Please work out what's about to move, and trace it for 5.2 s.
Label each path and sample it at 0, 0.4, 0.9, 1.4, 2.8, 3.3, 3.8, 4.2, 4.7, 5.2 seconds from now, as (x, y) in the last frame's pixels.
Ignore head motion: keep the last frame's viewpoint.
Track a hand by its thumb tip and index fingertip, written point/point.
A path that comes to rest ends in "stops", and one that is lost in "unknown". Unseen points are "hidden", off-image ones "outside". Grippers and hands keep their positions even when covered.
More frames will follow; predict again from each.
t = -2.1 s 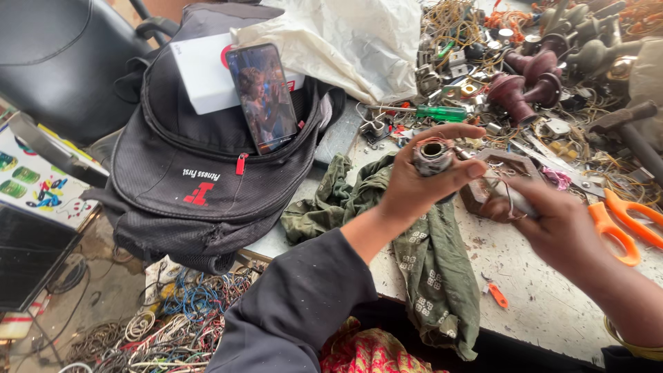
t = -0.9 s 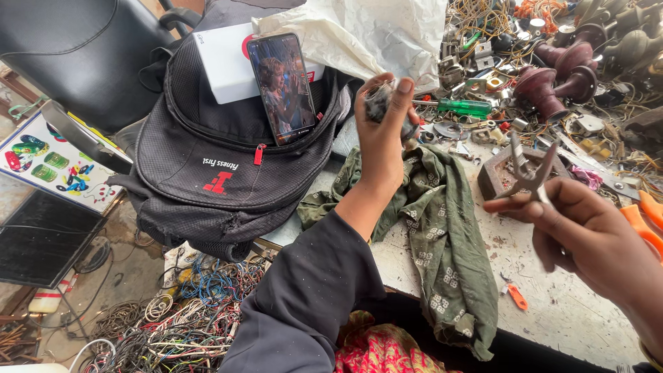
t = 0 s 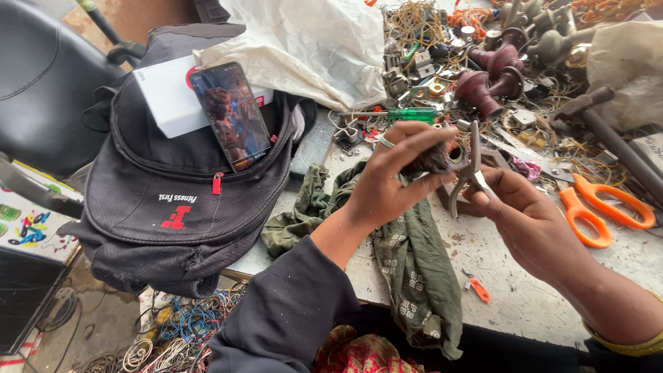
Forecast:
small motor armature with copper windings: (437, 157) (444, 154) (431, 158) (419, 174) (418, 170) (413, 166) (422, 157) (425, 156) (431, 153) (422, 145)
metal pliers: (471, 174) (470, 182) (465, 175) (474, 157) (455, 193) (458, 170) (469, 165) (470, 171) (465, 165) (469, 163)
left hand: (453, 180)/(452, 130) (451, 177)/(453, 126) (449, 172)/(432, 130) (448, 168)/(449, 174) (444, 194)/(441, 140) (448, 164)/(437, 161) (462, 165)/(427, 146) (461, 166)/(422, 143) (463, 178)/(425, 115) (433, 156)/(424, 125)
right hand: (485, 198)/(469, 180) (470, 221)/(465, 188) (460, 217)/(468, 189) (481, 180)/(491, 168) (483, 198)/(448, 206) (451, 216)/(478, 166) (466, 193)/(480, 156) (468, 194)/(479, 165) (469, 187)/(466, 184) (467, 192)/(472, 170)

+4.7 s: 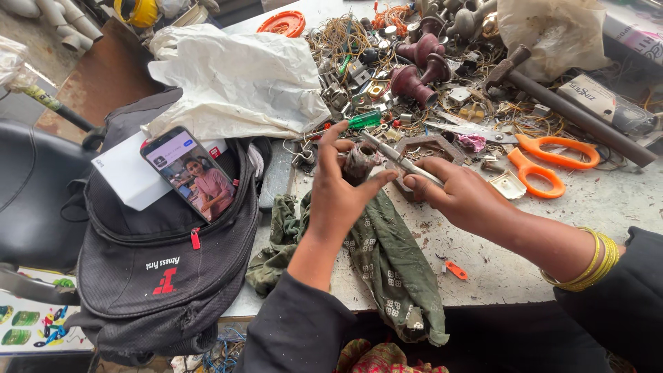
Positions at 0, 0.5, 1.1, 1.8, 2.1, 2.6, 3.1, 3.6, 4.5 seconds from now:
small motor armature with copper windings: (360, 163) (355, 155) (349, 191) (352, 174) (352, 199) (346, 194) (338, 189) (342, 198) (333, 213)
metal pliers: (401, 162) (399, 161) (399, 186) (398, 185) (393, 213) (393, 207) (383, 179) (408, 186) (387, 219)
left hand: (394, 177)/(345, 130) (369, 162)/(349, 138) (348, 245)/(393, 204) (366, 187)/(368, 163) (320, 195)/(373, 189) (356, 216)/(377, 202) (359, 181)/(362, 177) (379, 218)/(367, 163) (355, 217)/(376, 196)
right hand: (408, 182)/(411, 177) (403, 188)/(406, 165) (428, 199)/(409, 223) (415, 204)/(401, 214) (425, 220)/(408, 258) (426, 208)/(408, 251) (398, 230)/(397, 169) (418, 212)/(411, 218) (418, 219)/(408, 269)

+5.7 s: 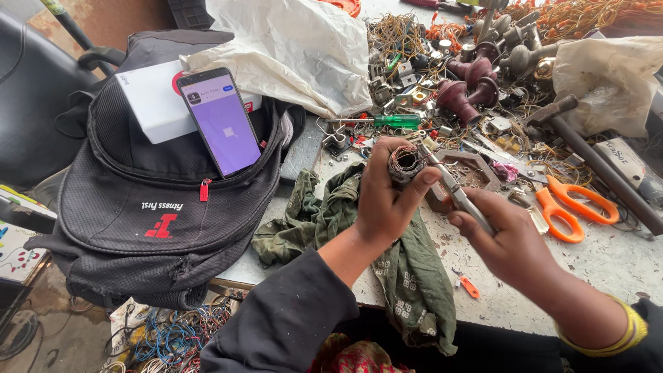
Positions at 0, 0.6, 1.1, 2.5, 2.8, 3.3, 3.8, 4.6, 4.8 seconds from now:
small motor armature with copper windings: (405, 166) (381, 186) (389, 162) (389, 168) (399, 172) (396, 187) (393, 178) (389, 169) (389, 169)
metal pliers: (449, 184) (447, 220) (432, 206) (442, 173) (443, 199) (447, 214) (439, 193) (431, 169) (438, 165)
left hand: (437, 173)/(409, 152) (365, 172)/(407, 183) (416, 155)/(412, 154) (425, 163)/(422, 156) (439, 178)/(426, 147) (403, 171)/(451, 159) (406, 156)/(417, 157) (409, 150)/(415, 141) (411, 156)/(417, 136)
right hand: (450, 218)/(451, 197) (488, 236)/(459, 267) (450, 219)/(436, 207) (453, 199)/(457, 163) (451, 217)/(436, 218) (474, 220)/(458, 260) (440, 228)/(450, 184) (432, 209)/(447, 168) (446, 192)/(449, 159)

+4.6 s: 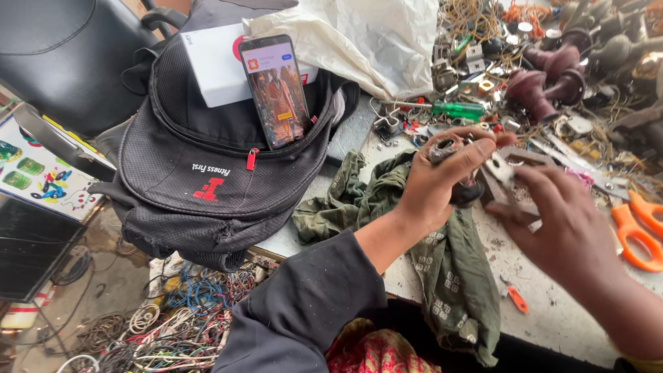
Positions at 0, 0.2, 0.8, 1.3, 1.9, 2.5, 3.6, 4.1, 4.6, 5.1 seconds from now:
small motor armature with copper windings: (454, 166) (455, 165) (464, 162) (452, 155) (453, 188) (464, 166) (471, 167) (465, 192) (467, 201) (463, 172)
metal pliers: (498, 171) (509, 167) (520, 179) (511, 191) (500, 232) (518, 183) (528, 173) (517, 215) (509, 236) (506, 183)
left hand: (480, 148)/(488, 139) (484, 154)/(493, 133) (506, 164)/(480, 134) (462, 173)/(491, 131) (479, 223)/(494, 200) (502, 181)/(512, 137) (507, 175)/(503, 145) (474, 225)/(527, 195) (486, 230)/(546, 193) (492, 175)/(507, 153)
right hand: (494, 214)/(519, 171) (514, 198)/(523, 162) (522, 201)/(534, 174) (523, 209)/(515, 207) (540, 228)/(511, 244) (530, 212)/(531, 183) (536, 198)/(550, 166) (532, 240)/(518, 223) (537, 247)/(503, 271) (492, 236)/(524, 180)

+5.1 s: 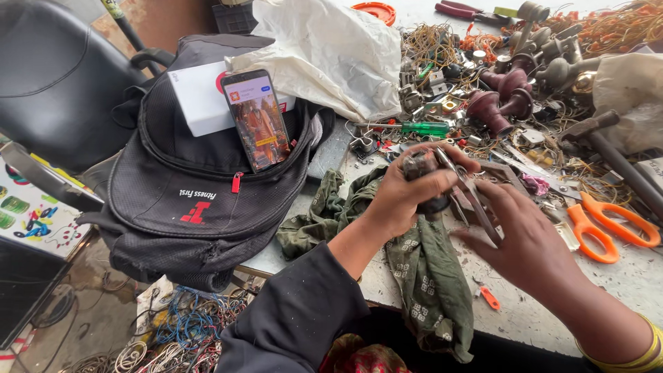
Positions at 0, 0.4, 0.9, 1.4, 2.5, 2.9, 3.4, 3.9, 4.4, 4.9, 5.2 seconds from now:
small motor armature with copper windings: (424, 178) (419, 181) (423, 159) (427, 190) (425, 171) (435, 185) (419, 168) (419, 174) (410, 151) (397, 144) (404, 152)
metal pliers: (466, 186) (466, 203) (462, 195) (464, 214) (473, 213) (472, 215) (474, 188) (474, 211) (480, 194) (479, 180) (475, 204)
left hand: (449, 179)/(460, 159) (441, 198)/(475, 149) (442, 165)/(443, 154) (403, 162)/(454, 187) (458, 203)/(436, 162) (452, 206)/(463, 183) (447, 174)/(436, 162) (447, 192)/(442, 166) (442, 168)/(416, 143) (432, 150)/(409, 139) (435, 167)/(410, 142)
right hand: (459, 236)/(482, 183) (488, 224)/(463, 220) (480, 225)/(460, 211) (510, 230)/(456, 257) (487, 234)/(467, 246) (507, 227)/(472, 266) (488, 216)/(489, 180) (514, 231)/(465, 248) (491, 225)/(485, 202) (486, 218)/(509, 179) (478, 227)/(489, 221)

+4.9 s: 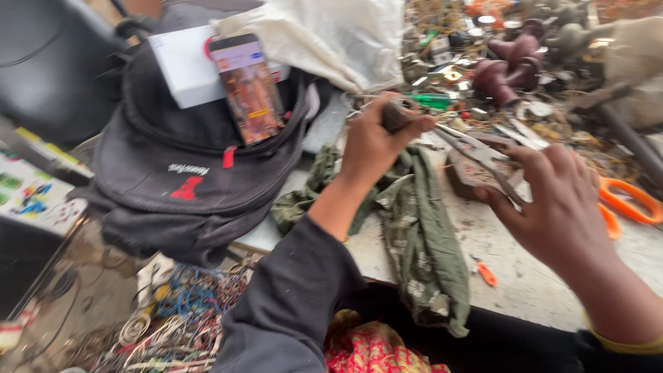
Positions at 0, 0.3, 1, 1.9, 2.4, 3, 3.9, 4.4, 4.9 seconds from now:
small motor armature with copper windings: (397, 116) (404, 124) (367, 111) (411, 137) (408, 134) (439, 158) (449, 173) (450, 167) (454, 159)
metal pliers: (483, 156) (476, 182) (536, 131) (454, 184) (494, 167) (480, 169) (479, 174) (486, 174) (486, 169)
left hand: (434, 123)/(411, 111) (437, 141)/(411, 114) (394, 104)/(384, 107) (434, 138)/(435, 137) (431, 130)/(433, 121) (470, 184)/(470, 145) (471, 194)/(468, 172) (471, 182)/(468, 156) (479, 169)/(465, 127)
right hand: (487, 196)/(514, 155) (478, 206)/(490, 200) (525, 165)/(520, 171) (449, 220)/(441, 192) (479, 212)/(474, 171) (492, 212)/(492, 191) (491, 205)/(494, 163) (514, 186)/(479, 213) (504, 187)/(471, 200)

